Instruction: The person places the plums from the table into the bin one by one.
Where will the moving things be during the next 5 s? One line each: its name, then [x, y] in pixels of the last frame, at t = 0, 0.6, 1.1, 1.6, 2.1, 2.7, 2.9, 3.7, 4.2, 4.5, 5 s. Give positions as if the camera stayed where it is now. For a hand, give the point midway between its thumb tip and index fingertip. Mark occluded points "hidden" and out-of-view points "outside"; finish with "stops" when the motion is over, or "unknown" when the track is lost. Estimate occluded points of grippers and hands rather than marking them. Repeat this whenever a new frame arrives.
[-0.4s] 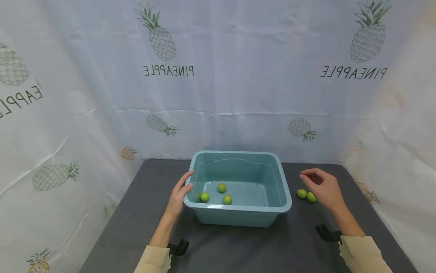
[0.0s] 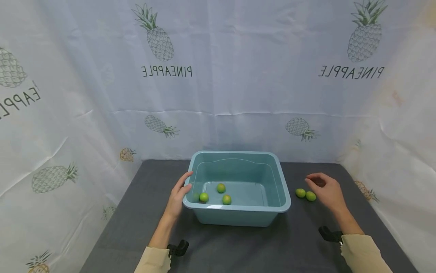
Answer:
green plum: [311, 196] [311, 196] [311, 196] [311, 196] [312, 196] [312, 193] [312, 192] [304, 187] [297, 184] [294, 183] [292, 181]
right hand: [310, 181] [313, 188] [314, 191] [313, 194] [312, 196] [313, 193] [312, 191] [305, 186] [298, 184] [295, 183] [292, 180]

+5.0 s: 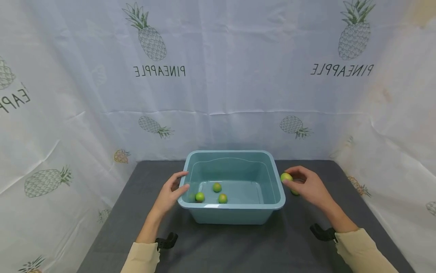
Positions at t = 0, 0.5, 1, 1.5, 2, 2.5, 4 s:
green plum: [286, 178] [282, 175] [272, 170] [260, 164] [250, 160] [238, 153] [218, 165]
right hand: [287, 178] [282, 175] [272, 171] [260, 165] [249, 160] [237, 154] [215, 166]

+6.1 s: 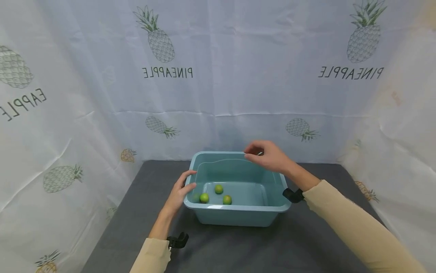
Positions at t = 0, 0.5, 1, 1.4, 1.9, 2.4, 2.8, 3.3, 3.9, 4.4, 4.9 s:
right hand: [246, 157] [263, 159] [277, 162] [288, 166] [296, 174] [301, 180] [303, 184] [303, 192] [302, 195] [301, 193] [297, 190]

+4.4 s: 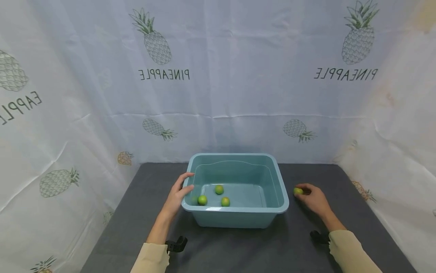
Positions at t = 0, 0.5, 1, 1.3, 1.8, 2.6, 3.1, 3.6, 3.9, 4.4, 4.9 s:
green plum: [298, 191] [294, 188] [290, 187] [290, 185] [291, 180] [287, 170] [279, 168] [269, 166] [265, 163] [256, 156] [247, 151]
right hand: [299, 193] [295, 190] [292, 188] [291, 186] [292, 180] [286, 171] [277, 169] [267, 167] [262, 165] [252, 157] [244, 152]

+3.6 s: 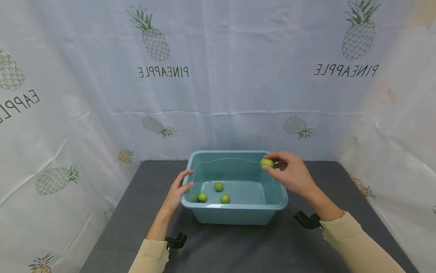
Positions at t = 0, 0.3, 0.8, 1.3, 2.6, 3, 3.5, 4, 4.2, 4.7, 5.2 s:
green plum: [266, 164] [262, 161] [253, 153] [244, 149] [229, 156] [223, 165] [219, 170] [218, 172] [225, 189] stops
right hand: [266, 165] [261, 162] [251, 155] [243, 150] [226, 159] [220, 168] [217, 172] [216, 174] [217, 173] [218, 164] [225, 157]

